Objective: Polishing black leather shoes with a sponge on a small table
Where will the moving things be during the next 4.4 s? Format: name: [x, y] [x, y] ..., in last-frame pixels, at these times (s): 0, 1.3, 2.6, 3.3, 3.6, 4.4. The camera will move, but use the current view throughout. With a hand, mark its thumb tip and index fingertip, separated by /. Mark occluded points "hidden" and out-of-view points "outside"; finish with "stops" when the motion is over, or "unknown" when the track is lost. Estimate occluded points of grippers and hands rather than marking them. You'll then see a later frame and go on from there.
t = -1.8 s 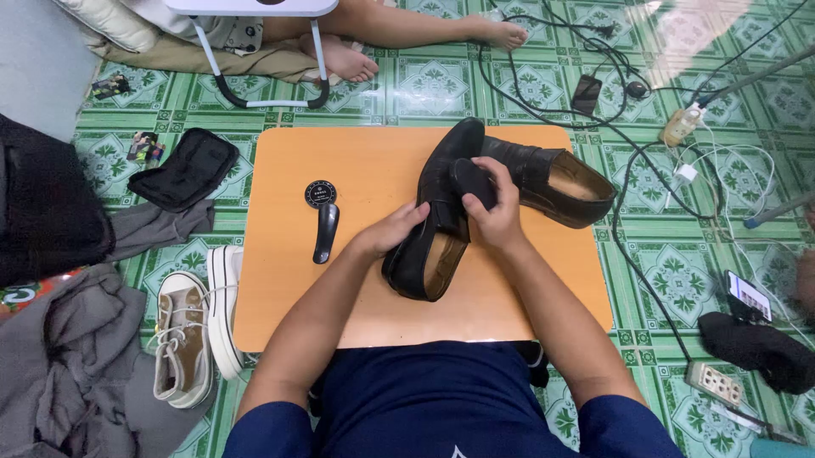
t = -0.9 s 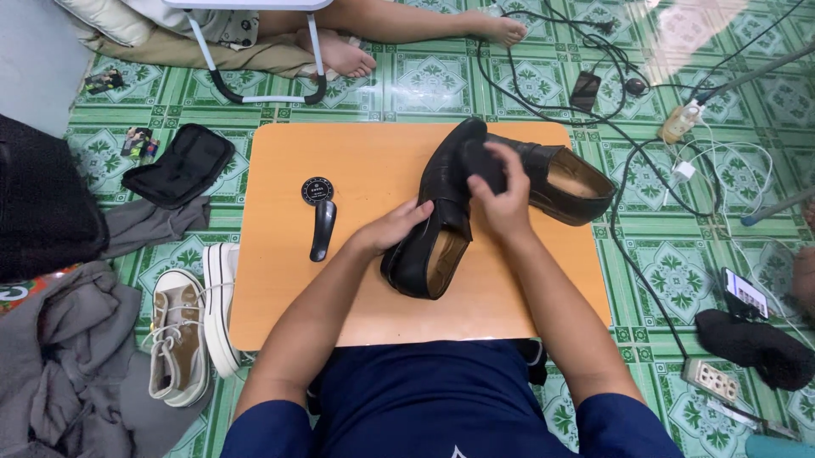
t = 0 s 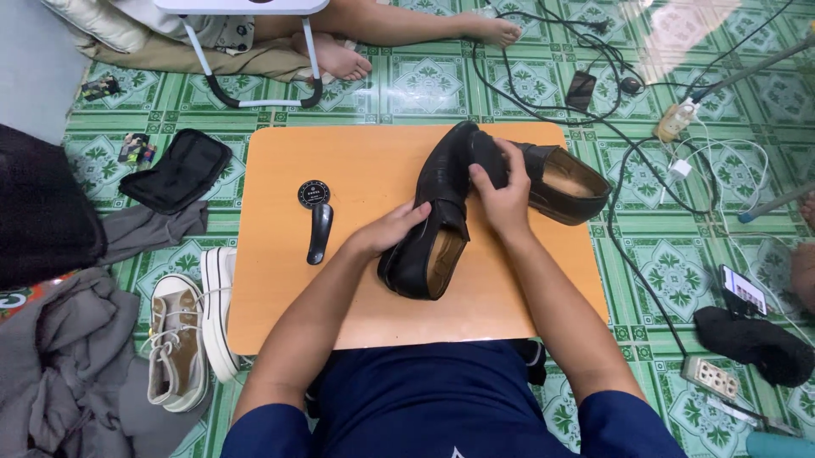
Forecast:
black oval polishing sponge brush: [488, 159] [469, 181] [484, 161] [469, 177] [476, 170] [470, 178]
right hand: [471, 167]/[492, 140] [452, 197]/[468, 158] [465, 171]/[494, 148] [452, 186]/[479, 157] [459, 181]/[485, 156] [450, 191]/[474, 159]

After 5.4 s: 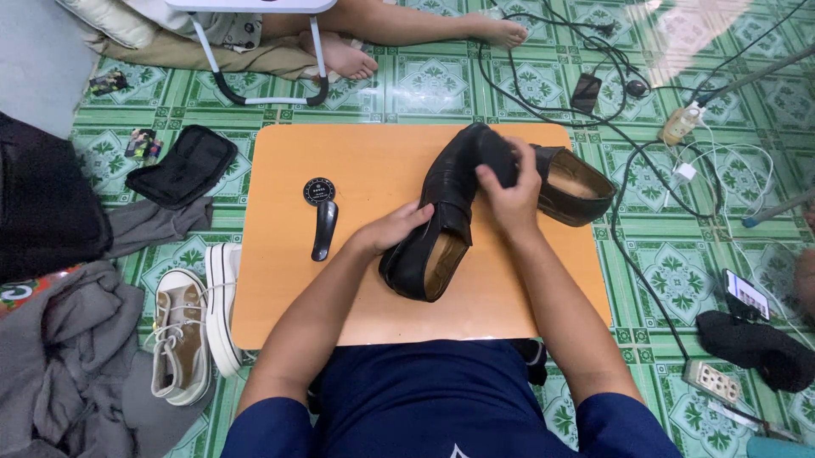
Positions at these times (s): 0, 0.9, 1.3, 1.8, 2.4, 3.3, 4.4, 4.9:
black oval polishing sponge brush: [497, 156] [490, 164] [496, 160] [480, 168] [478, 169] [487, 160] [487, 166] [500, 153]
right hand: [476, 167]/[503, 139] [469, 177]/[486, 140] [475, 174]/[491, 138] [465, 183]/[475, 144] [459, 179]/[479, 139] [472, 172]/[491, 135] [468, 180]/[486, 140] [479, 162]/[506, 129]

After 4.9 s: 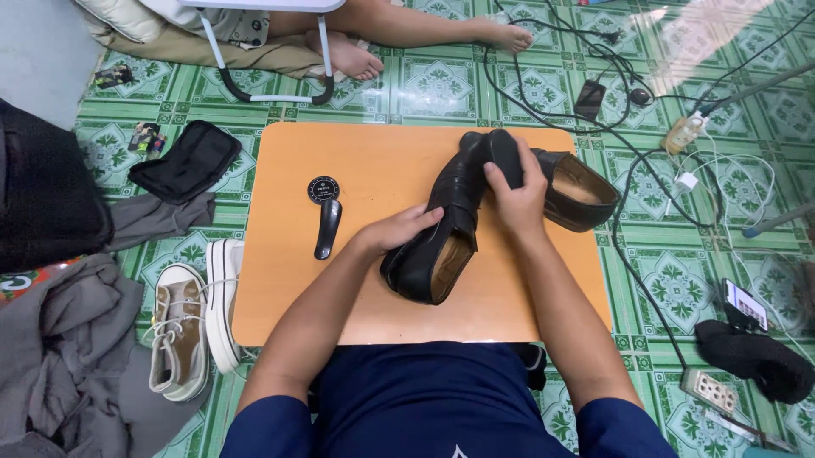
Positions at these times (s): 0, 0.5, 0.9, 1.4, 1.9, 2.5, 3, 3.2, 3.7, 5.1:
black oval polishing sponge brush: [504, 158] [481, 175] [483, 179] [494, 167] [505, 168] [500, 163] [487, 175] [500, 161] [481, 184] [486, 173]
left hand: [440, 213]/[450, 205] [439, 213]/[448, 205] [437, 212]/[446, 206] [438, 211]/[447, 206] [451, 213]/[454, 203] [442, 215]/[446, 203] [443, 214]/[448, 203] [442, 215]/[449, 209] [436, 215]/[444, 207] [444, 233]/[453, 215]
right hand: [483, 167]/[510, 135] [465, 192]/[480, 153] [462, 195]/[480, 153] [475, 183]/[494, 147] [486, 178]/[509, 143] [482, 177]/[503, 142] [470, 197]/[484, 154] [482, 172]/[502, 138] [465, 202]/[477, 163] [465, 193]/[487, 146]

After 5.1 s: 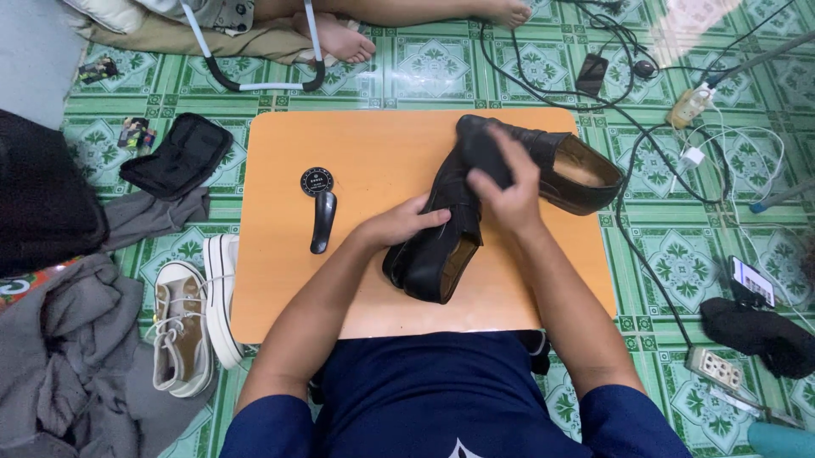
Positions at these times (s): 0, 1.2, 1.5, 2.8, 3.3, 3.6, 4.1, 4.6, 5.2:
black leather loafer: [444, 214] [423, 171] [415, 177] [403, 168] [421, 181] [421, 181] [415, 180] stops
black oval polishing sponge brush: [485, 154] [471, 174] [467, 179] [449, 191] [465, 173] [464, 172] stops
left hand: [445, 217]/[453, 198] [407, 189]/[415, 168] [373, 163]/[417, 169] [367, 161]/[398, 157] [393, 170]/[413, 162] [395, 167]/[412, 163] [376, 161]/[408, 164] [373, 162]/[414, 164] [387, 168]/[404, 161]
right hand: [464, 176]/[485, 126] [475, 173]/[473, 158] [447, 198]/[467, 159] [451, 191]/[455, 179] [471, 167]/[467, 165] [468, 170]/[468, 165] stops

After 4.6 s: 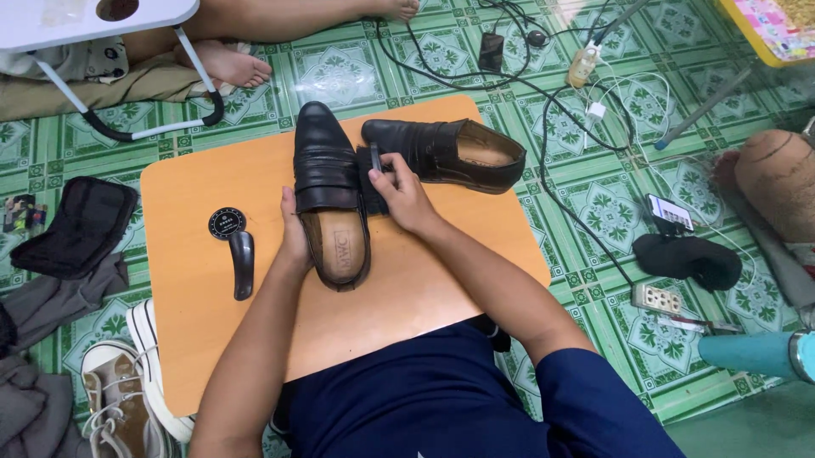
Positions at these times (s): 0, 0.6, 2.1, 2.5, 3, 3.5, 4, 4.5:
black leather loafer: [329, 192] [327, 193] [312, 187] [320, 189] [335, 197] [340, 211] [342, 221] [345, 217]
black oval polishing sponge brush: [371, 177] [368, 180] [361, 197] [368, 191] [386, 173] [392, 164] [386, 150] [373, 162]
left hand: [277, 188]/[324, 180] [295, 190]/[314, 178] [264, 183]/[298, 173] [275, 186]/[308, 176] [296, 184]/[322, 173] [307, 191]/[332, 183] [325, 201]/[345, 185] [327, 201]/[344, 186]
right hand: [375, 174]/[377, 168] [372, 176]/[373, 169] [361, 198]/[365, 187] [367, 186]/[372, 182] [387, 165]/[386, 167] [395, 159]/[393, 155] [374, 161]/[390, 120] [359, 182]/[377, 138]

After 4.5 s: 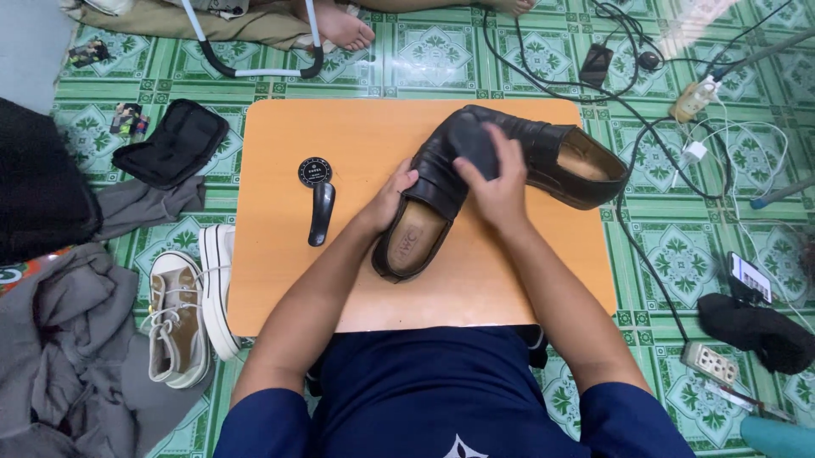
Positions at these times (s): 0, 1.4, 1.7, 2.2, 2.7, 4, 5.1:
black leather loafer: [430, 193] [417, 173] [407, 166] [398, 164] [395, 164] [397, 163] [413, 185]
black oval polishing sponge brush: [472, 145] [468, 151] [451, 175] [438, 192] [437, 195] [441, 185] [464, 160]
left hand: [420, 173]/[436, 163] [385, 151]/[417, 150] [370, 149]/[407, 151] [363, 149]/[402, 148] [354, 147]/[395, 147] [375, 159]/[414, 156] [403, 160]/[432, 165]
right hand: [454, 162]/[482, 123] [475, 150]/[469, 153] [453, 183]/[457, 169] [439, 203]/[448, 182] [434, 206]/[445, 189] [433, 192]/[441, 175] [465, 171]/[475, 150]

